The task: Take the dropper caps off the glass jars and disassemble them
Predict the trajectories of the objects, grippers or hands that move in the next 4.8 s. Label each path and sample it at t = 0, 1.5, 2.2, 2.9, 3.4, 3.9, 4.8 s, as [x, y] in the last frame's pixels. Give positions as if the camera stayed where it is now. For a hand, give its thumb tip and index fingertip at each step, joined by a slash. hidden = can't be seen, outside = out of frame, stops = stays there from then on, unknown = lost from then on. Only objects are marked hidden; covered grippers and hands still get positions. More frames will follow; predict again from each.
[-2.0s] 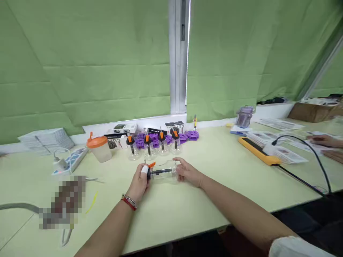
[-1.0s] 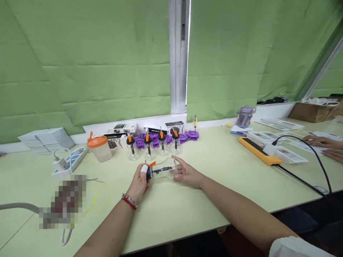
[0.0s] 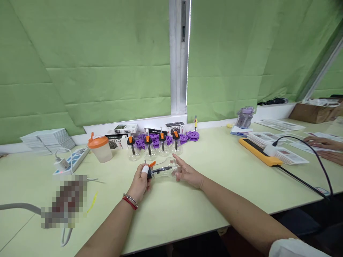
right hand: [175, 174]/[172, 156] [176, 172]/[172, 160] [176, 174]/[172, 161] [176, 169]/[172, 164] stops

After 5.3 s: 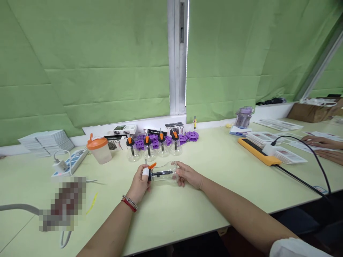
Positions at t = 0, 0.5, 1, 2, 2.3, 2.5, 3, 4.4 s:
glass jar with black and orange pump cap: [162, 173] [164, 173] [167, 170] [191, 142] stops
left hand: [150, 171]/[150, 167] [150, 170]/[150, 166] [153, 174]/[147, 159] [142, 165]/[135, 160] [142, 165]/[135, 160] [141, 166]/[134, 160] [134, 174]/[123, 166] [136, 149]/[133, 137]
right hand: [175, 170]/[171, 165] [172, 186]/[172, 162] [172, 184]/[172, 161] [189, 151]/[194, 144] [189, 152]/[194, 144] [190, 153]/[197, 142] [184, 169]/[190, 155] [184, 168]/[186, 170]

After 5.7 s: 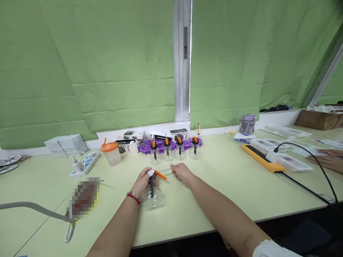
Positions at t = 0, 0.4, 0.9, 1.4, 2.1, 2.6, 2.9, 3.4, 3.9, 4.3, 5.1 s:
clear glass jar: [152, 197] [153, 197] [151, 196] [149, 196] [151, 182] [161, 177] [159, 175] [159, 173] [161, 172] [161, 173] [218, 153]
black pump cap with orange lever: [153, 175] [153, 174] [152, 174] [150, 173] [140, 170] [146, 170] [144, 172] [143, 170] [146, 171] [147, 171] [143, 171]
black plastic pump tube: [152, 192] [152, 191] [151, 191] [149, 189] [149, 180] [159, 175] [157, 173] [157, 171] [160, 172] [160, 173] [156, 169]
left hand: [155, 170]/[152, 173] [155, 168]/[154, 172] [154, 168]/[152, 172] [152, 167]/[151, 172] [139, 165]/[135, 163] [146, 163]/[147, 167] [143, 163]/[143, 171] [141, 163]/[144, 171] [144, 164]/[148, 171] [144, 164]/[147, 172] [144, 166]/[142, 171]
right hand: [171, 163]/[173, 172] [170, 165]/[172, 171] [168, 169]/[170, 169] [167, 168]/[169, 166] [167, 172]/[167, 169] [162, 166]/[161, 172] [158, 186]/[158, 165] [166, 167]/[164, 162] [164, 182]/[162, 161] [166, 184]/[161, 165] [212, 159]/[224, 155]

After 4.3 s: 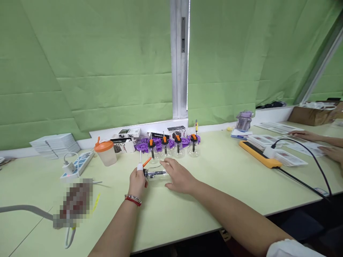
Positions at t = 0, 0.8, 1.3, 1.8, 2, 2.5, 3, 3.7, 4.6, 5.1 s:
clear glass jar: [160, 173] [217, 150] stops
black pump cap with orange lever: [145, 171] [141, 172] [147, 174] [156, 165] [158, 166] [161, 178] stops
black plastic pump tube: [159, 173] [154, 169] [161, 171] [167, 164] [169, 165] [168, 176] stops
left hand: [142, 164]/[145, 172] [141, 166]/[140, 171] [148, 165]/[146, 172] [152, 168]/[150, 158] [160, 172]/[157, 163] [162, 172]/[162, 179] stops
right hand: [165, 184]/[159, 164] [211, 156]/[223, 152] [182, 171]/[180, 152] [169, 165]/[168, 172] [170, 166]/[170, 167] [170, 175]/[170, 171] [169, 175]/[167, 173] stops

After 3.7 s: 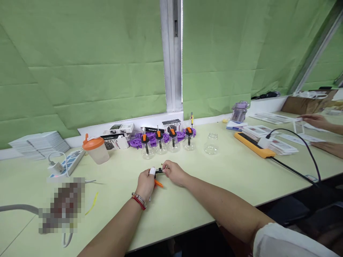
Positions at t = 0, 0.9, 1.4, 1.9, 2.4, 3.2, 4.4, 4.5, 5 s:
black pump cap with orange lever: [155, 173] [155, 174] [154, 174] [155, 173] [154, 173] [141, 171] [134, 173] stops
black plastic pump tube: [161, 171] [161, 170] [161, 170] [162, 170] [162, 169] [178, 164] [180, 162] [182, 160] [178, 164]
left hand: [155, 167]/[156, 175] [155, 167]/[156, 175] [155, 167]/[156, 175] [155, 167]/[156, 175] [155, 167]/[155, 174] [142, 165]/[141, 169] [173, 167]/[173, 169] [172, 166]/[172, 169] [170, 164]/[173, 166]
right hand: [164, 170]/[162, 169] [164, 170]/[162, 168] [164, 170]/[162, 168] [164, 170]/[162, 168] [164, 169]/[163, 171] [178, 163]/[178, 165] [180, 160]/[181, 163] [182, 159]/[183, 162] [178, 162]/[176, 162]

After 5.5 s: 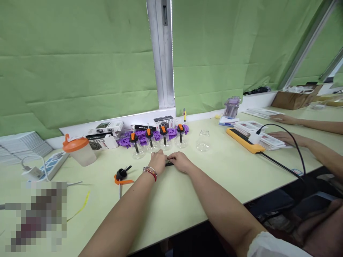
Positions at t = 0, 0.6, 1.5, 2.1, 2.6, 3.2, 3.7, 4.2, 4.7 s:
right hand: [170, 160]/[166, 160] [171, 159]/[167, 160] [171, 159]/[173, 161] [174, 156]/[174, 159] stops

